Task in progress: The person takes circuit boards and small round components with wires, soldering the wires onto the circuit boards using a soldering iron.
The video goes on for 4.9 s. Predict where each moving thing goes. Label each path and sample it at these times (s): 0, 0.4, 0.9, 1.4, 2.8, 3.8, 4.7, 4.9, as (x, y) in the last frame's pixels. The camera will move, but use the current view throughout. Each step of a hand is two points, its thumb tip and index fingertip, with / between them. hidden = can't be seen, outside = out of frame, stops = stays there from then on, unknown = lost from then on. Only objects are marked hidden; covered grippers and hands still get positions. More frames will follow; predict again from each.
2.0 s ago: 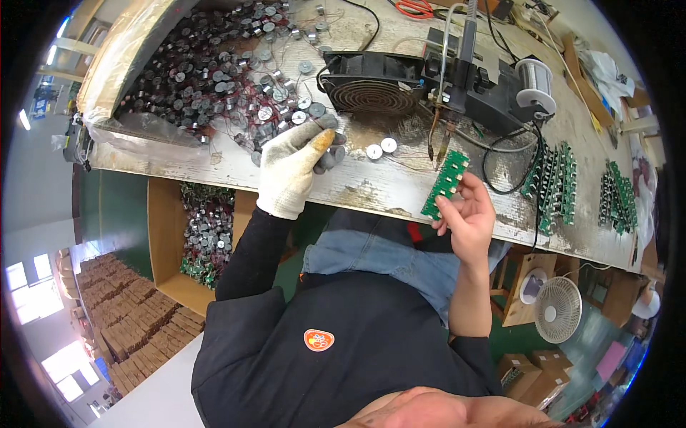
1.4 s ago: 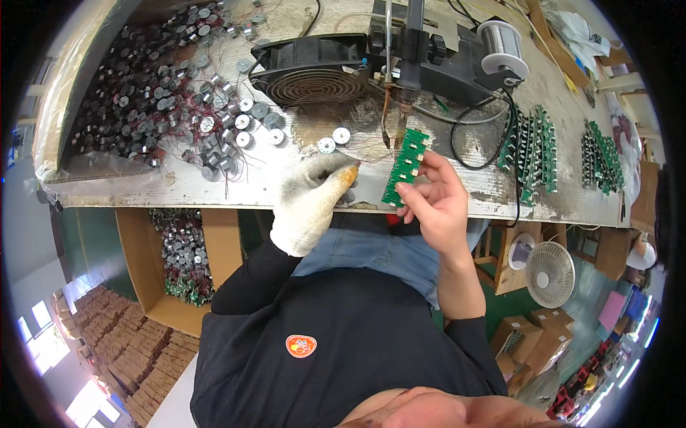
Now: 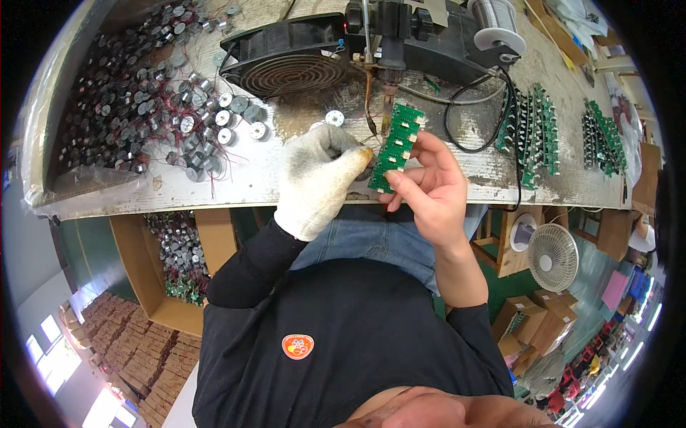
green circuit board strip: (397, 149) (396, 151) (396, 153) (402, 146) (396, 143) (402, 129) stops
round silver wired component: hidden hidden hidden (267, 132) (320, 168) hidden hidden hidden
left hand: (364, 151)/(359, 155) (363, 153)/(359, 158) (364, 153)/(360, 158) (276, 150)/(259, 133) (349, 162)/(346, 155) (361, 150)/(366, 152) (365, 152)/(366, 152) (367, 151)/(367, 152)

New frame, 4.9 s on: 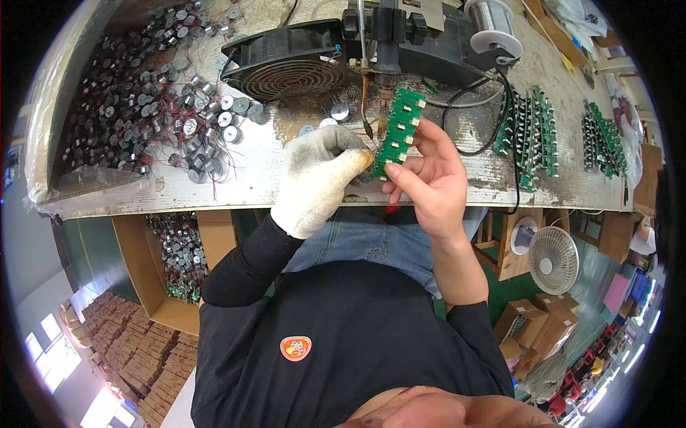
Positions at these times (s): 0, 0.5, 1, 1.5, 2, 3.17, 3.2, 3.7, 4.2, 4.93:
green circuit board strip: (398, 134) (399, 136) (402, 130) (402, 133) (397, 129) (410, 117) (410, 117) (408, 122) (406, 122) (428, 191)
left hand: (364, 153)/(365, 154) (360, 169)/(349, 153) (192, 166)/(178, 158) (225, 134)/(226, 117) (316, 167)/(317, 156) (362, 150)/(361, 155) (362, 149)/(362, 155) (361, 154)/(361, 158) (358, 148)/(360, 154) (381, 219)/(380, 205)
right hand: (394, 169)/(408, 119) (395, 169)/(411, 124) (398, 160)/(415, 118) (399, 164)/(415, 121) (393, 168)/(410, 119) (400, 156)/(423, 104) (400, 156)/(424, 103) (397, 161)/(422, 110) (397, 162)/(422, 110) (424, 225)/(438, 177)

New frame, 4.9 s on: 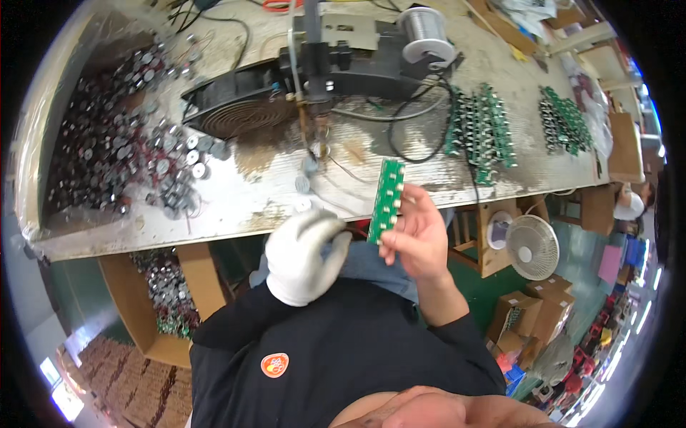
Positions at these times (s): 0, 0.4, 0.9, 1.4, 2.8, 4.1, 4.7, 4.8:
green circuit board strip: (386, 202) (439, 205) (421, 141) (416, 135) (432, 130) (168, 249) hidden hidden
green circuit board strip: hidden hidden hidden hidden hidden hidden (522, 116) (542, 123)
left hand: (344, 235)/(339, 222) (449, 219)/(448, 201) (434, 156)/(435, 138) (431, 150)/(434, 131) (415, 145)/(416, 129) (190, 255)/(197, 244) (143, 245)/(137, 245) (139, 249)/(125, 249)
right hand: (385, 235)/(394, 188) (478, 205)/(484, 179) (458, 139)/(452, 143) (439, 132)/(431, 135) (437, 134)/(430, 128) (514, 131)/(524, 124) (524, 128)/(534, 121) (541, 137)/(542, 127)

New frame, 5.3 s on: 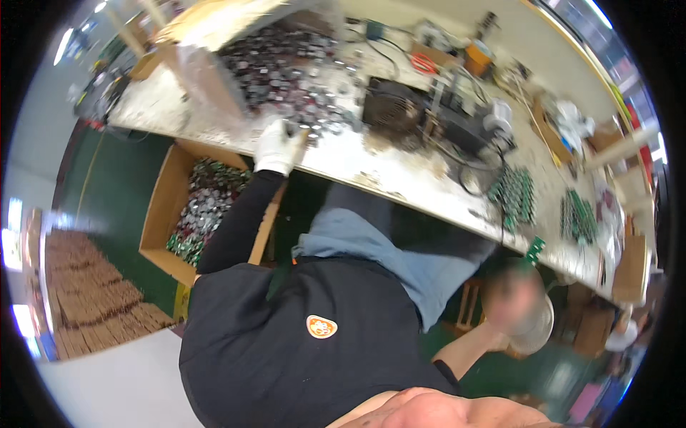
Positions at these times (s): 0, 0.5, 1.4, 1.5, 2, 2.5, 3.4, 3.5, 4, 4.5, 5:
green circuit board strip: (530, 260) (492, 247) (472, 190) (468, 186) (468, 190) (454, 196) (427, 200) (424, 199) stops
left hand: (304, 133)/(289, 130) (287, 128)/(282, 127) (351, 150)/(350, 145) (353, 149)/(352, 145) (389, 163)/(389, 169) (385, 170)/(389, 161) (399, 172)/(398, 173) (402, 171)/(400, 175) (410, 166)/(410, 171) (411, 163)/(411, 168) (409, 170)/(409, 173)
right hand: (518, 275)/(528, 263) (490, 267)/(501, 254) (477, 199)/(482, 188) (472, 194)/(477, 184) (465, 188)/(471, 175) (459, 211)/(469, 205) (432, 197)/(438, 185) (429, 195)/(435, 181) (425, 194)/(432, 176) stops

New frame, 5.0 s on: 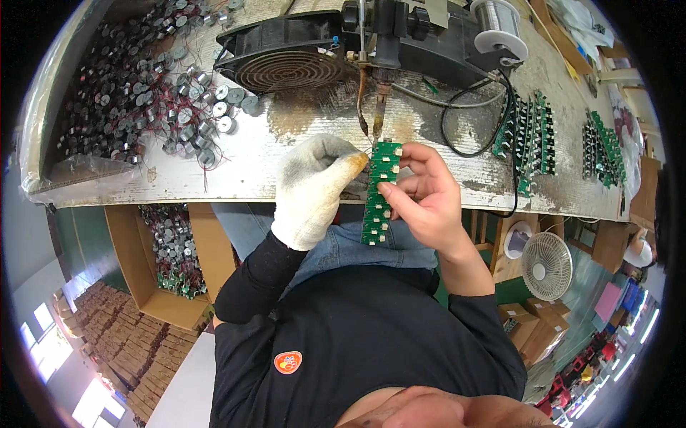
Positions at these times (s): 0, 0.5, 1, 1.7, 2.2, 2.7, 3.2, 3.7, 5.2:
green circuit board strip: (382, 193) (383, 191) (390, 187) (399, 159) (401, 164) (386, 173) (385, 173) (384, 177) (393, 170)
round silver wired component: hidden hidden hidden hidden (246, 168) hidden hidden hidden (324, 153)
left hand: (355, 156)/(358, 155) (360, 156)/(361, 157) (350, 150)/(345, 144) (182, 146)/(171, 135) (238, 148)/(238, 136) (359, 167)/(357, 168) (361, 159)/(361, 165) (362, 163)/(362, 167) (293, 169)/(277, 155)
right hand: (387, 190)/(394, 151) (388, 188)/(398, 151) (397, 178)/(404, 143) (395, 169)/(415, 119) (399, 176)/(414, 134) (385, 192)/(398, 143) (381, 193)/(396, 142) (381, 197)/(394, 148) (389, 188)/(404, 141)

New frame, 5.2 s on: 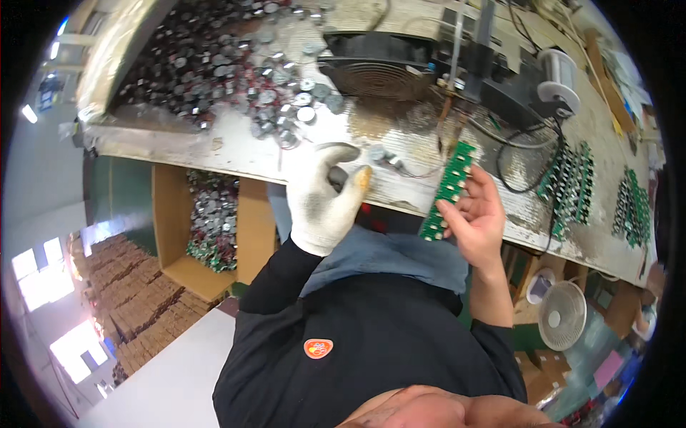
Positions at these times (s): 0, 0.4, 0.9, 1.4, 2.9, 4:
left hand: (363, 170)/(350, 154) (296, 157)/(287, 144) (270, 154)/(272, 142) (288, 149)/(282, 142) (379, 177)/(374, 170) (425, 172)/(420, 174)
right hand: (443, 205)/(462, 166) (445, 203)/(462, 163) (445, 202)/(464, 163) (445, 201)/(462, 163) (440, 207)/(458, 160) (439, 200)/(461, 152)

